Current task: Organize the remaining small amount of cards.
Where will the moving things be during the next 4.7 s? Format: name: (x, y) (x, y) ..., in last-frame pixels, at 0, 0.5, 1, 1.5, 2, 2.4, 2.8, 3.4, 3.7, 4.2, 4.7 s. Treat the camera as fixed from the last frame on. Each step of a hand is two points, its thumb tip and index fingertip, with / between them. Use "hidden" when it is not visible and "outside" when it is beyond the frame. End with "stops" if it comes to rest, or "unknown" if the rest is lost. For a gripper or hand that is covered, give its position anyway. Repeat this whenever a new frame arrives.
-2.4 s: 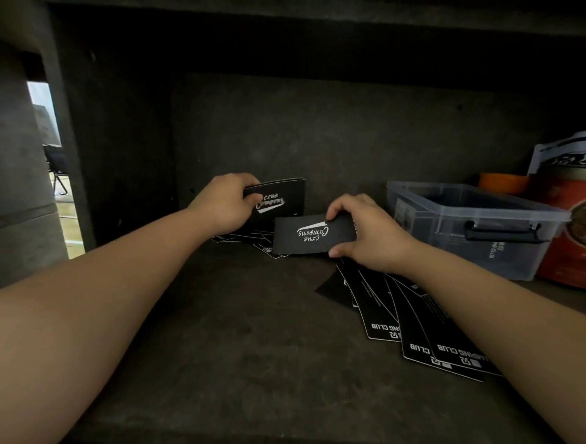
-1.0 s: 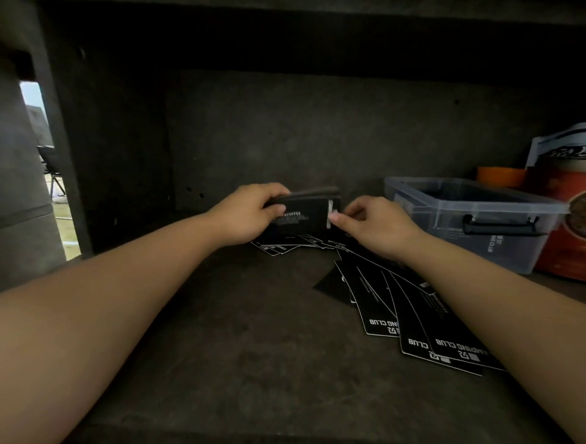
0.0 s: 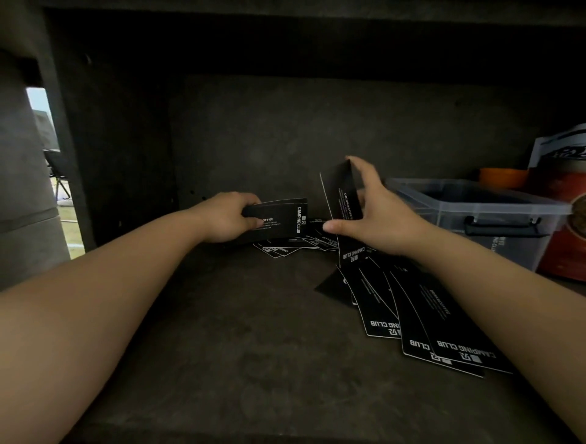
stack of black cards: (273, 220) (270, 213) (280, 218) (272, 225) (273, 212) (289, 226) (261, 219) (261, 208) (256, 184) (257, 184) (277, 232)
black printed card: (344, 211) (297, 237) hidden hidden hidden hidden hidden hidden hidden hidden hidden
black printed card: hidden hidden hidden (335, 238) (310, 225) (295, 230) hidden hidden hidden hidden hidden
black printed card: hidden hidden hidden hidden hidden hidden (346, 235) (342, 207) (336, 213) (316, 225) (294, 233)
left hand: (263, 220)/(265, 214) (259, 187)/(268, 213) (270, 218)/(272, 215) (264, 209)/(264, 218) (266, 199)/(269, 216) (285, 223)/(289, 221) (250, 220)/(255, 210) (250, 208)/(253, 204) (242, 187)/(244, 181) (244, 187)/(246, 180) (299, 214)/(301, 221)
right hand: (322, 225)/(346, 152) (330, 233)/(325, 231) (344, 228)/(338, 209) (336, 230)/(337, 229) (344, 222)/(355, 235) (328, 233)/(338, 234) (341, 248)/(347, 220) (367, 182)/(351, 171) (365, 195)/(347, 191) (355, 210)/(348, 201) (331, 228)/(341, 201)

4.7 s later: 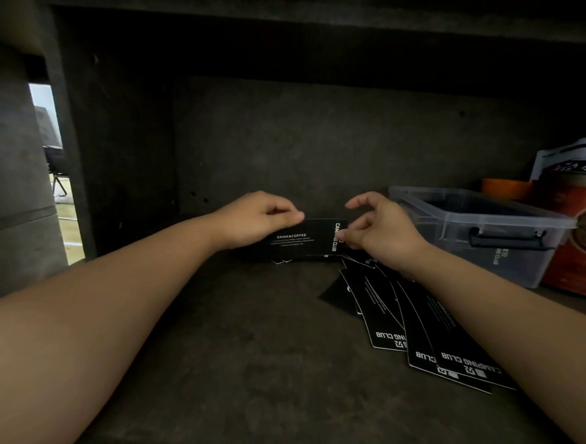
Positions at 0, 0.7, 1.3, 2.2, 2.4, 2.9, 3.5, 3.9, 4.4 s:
stack of black cards: (279, 237) (277, 230) (265, 231) (283, 227) (280, 227) (286, 238) (290, 240) (283, 234) (278, 235)
black printed card: hidden (347, 243) (331, 207) (286, 266) (286, 266) (292, 242) hidden hidden hidden
black printed card: hidden hidden hidden hidden hidden hidden hidden (347, 244) (343, 174)
left hand: (302, 220)/(304, 227) (270, 233)/(268, 221) (258, 199)/(262, 218) (273, 240)/(275, 225) (268, 242)/(271, 222) (280, 242)/(277, 233) (278, 249)/(273, 228) (272, 243)/(259, 224) (275, 226)/(257, 226)
right hand: (334, 235)/(344, 207) (349, 244)/(353, 228) (360, 202)/(348, 220) (316, 270)/(319, 254) (318, 271)/(321, 257) (334, 241)/(333, 219) (341, 248)/(311, 216) (344, 256)/(360, 240) (374, 173)/(359, 194)

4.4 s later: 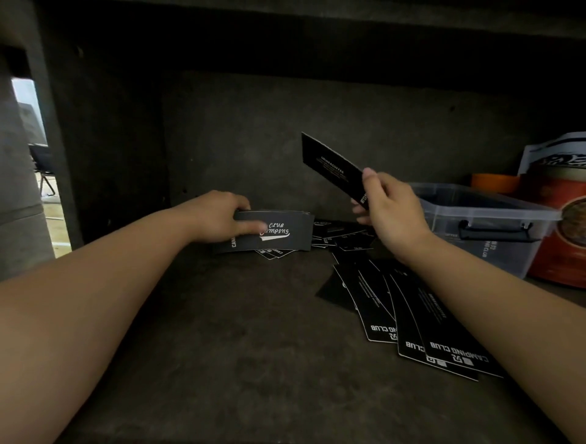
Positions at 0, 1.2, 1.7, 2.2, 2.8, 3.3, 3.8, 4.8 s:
stack of black cards: (271, 231) (296, 235) (298, 231) (196, 215) (274, 236) (361, 260) (368, 257) (334, 275)
left hand: (267, 222)/(249, 223) (297, 241)/(293, 220) (286, 238)/(284, 229) (184, 229)/(174, 220) (259, 251)/(255, 232) (275, 272)/(290, 249) (261, 262)/(257, 242) (253, 232)/(283, 213)
right hand: (366, 168)/(352, 189) (306, 250)/(316, 203) (379, 192)/(367, 191) (294, 281)/(320, 254) (281, 243)/(285, 210) (385, 255)/(400, 242) (393, 262)/(398, 245) (362, 274)/(359, 245)

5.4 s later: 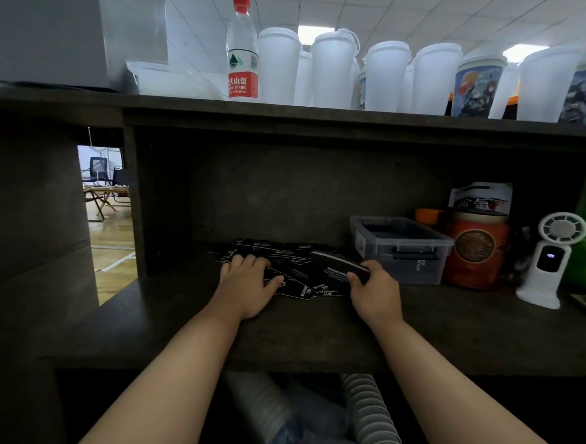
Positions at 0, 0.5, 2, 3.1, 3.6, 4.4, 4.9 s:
stack of black cards: (339, 271) (332, 273) (322, 259) (311, 282) (308, 285) (308, 283) (268, 286)
black printed card: (284, 285) (281, 292) (266, 292) hidden hidden hidden hidden
left hand: (282, 273)/(270, 259) (274, 277)/(263, 262) (245, 258)/(244, 252) (223, 272)/(240, 257) (251, 262)/(255, 245) (278, 248)/(290, 263) (239, 247)/(245, 273)
right hand: (352, 270)/(357, 263) (344, 270)/(349, 261) (340, 263)/(342, 253) (328, 278)/(329, 266) (326, 280)/(323, 273) (319, 280)/(322, 270) (341, 258)/(337, 260)

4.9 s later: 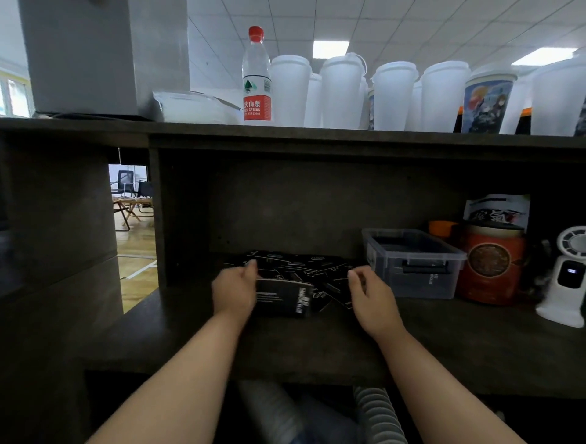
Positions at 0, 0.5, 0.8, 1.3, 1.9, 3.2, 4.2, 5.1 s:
stack of black cards: (278, 298) (234, 292) (235, 291) (235, 288) (224, 273) (240, 282) (238, 281) (235, 283)
black printed card: (341, 289) (345, 288) (360, 281) (237, 292) hidden hidden hidden hidden
black printed card: hidden (313, 293) (313, 293) (313, 293) (313, 293) (313, 275) hidden hidden
black printed card: hidden hidden hidden hidden hidden hidden (289, 286) (274, 283)
left hand: (251, 259)/(257, 285) (199, 259)/(207, 283) (199, 261)/(209, 280) (219, 255)/(220, 268) (210, 272)/(202, 265) (220, 265)/(217, 266) (232, 276)/(220, 270) (218, 254)/(220, 265)
right hand: (349, 272)/(345, 273) (346, 303)/(362, 281) (376, 288)/(381, 268) (257, 283)/(257, 271) (259, 291)/(260, 270) (317, 271)/(313, 259) (276, 294)/(281, 283) (290, 278)/(285, 277)

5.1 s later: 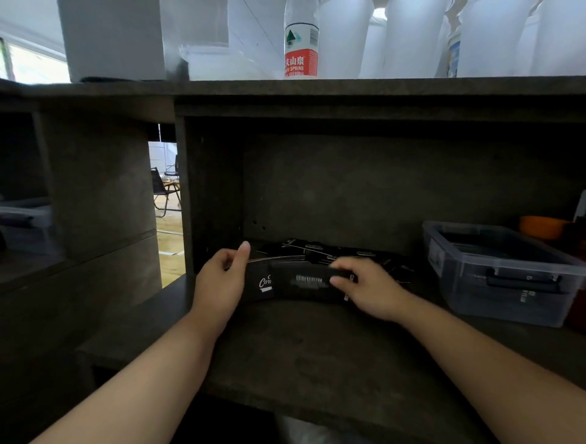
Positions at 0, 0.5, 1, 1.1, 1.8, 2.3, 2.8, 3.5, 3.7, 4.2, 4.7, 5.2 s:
stack of black cards: (264, 277) (274, 275) (275, 275) (273, 276) (275, 276) (271, 273) (281, 271) (280, 273) (281, 278) (278, 279) (276, 272) (276, 277)
black printed card: hidden hidden (332, 272) (335, 257) (353, 237) (290, 269) hidden hidden hidden hidden hidden hidden
black printed card: hidden hidden hidden hidden hidden hidden hidden hidden (372, 262) (347, 241) (284, 280) hidden
left hand: (246, 242)/(248, 255) (265, 267)/(252, 260) (266, 267)/(253, 262) (266, 267)/(253, 262) (265, 266)/(252, 261) (274, 271)/(257, 262) (268, 279)/(256, 262) (270, 270)/(258, 258) (265, 271)/(258, 259) (262, 268)/(257, 257) (261, 253)/(258, 253) (267, 271)/(257, 261)
right hand: (330, 277)/(323, 275) (319, 236)/(327, 214) (335, 287)/(344, 261) (343, 270)/(351, 242) (372, 237)/(371, 229) (315, 270)/(308, 262) (369, 274)/(376, 267) (367, 267)/(379, 267) (366, 274)/(379, 265) (375, 238)/(370, 233) (301, 266)/(298, 241) (357, 265)/(368, 255)

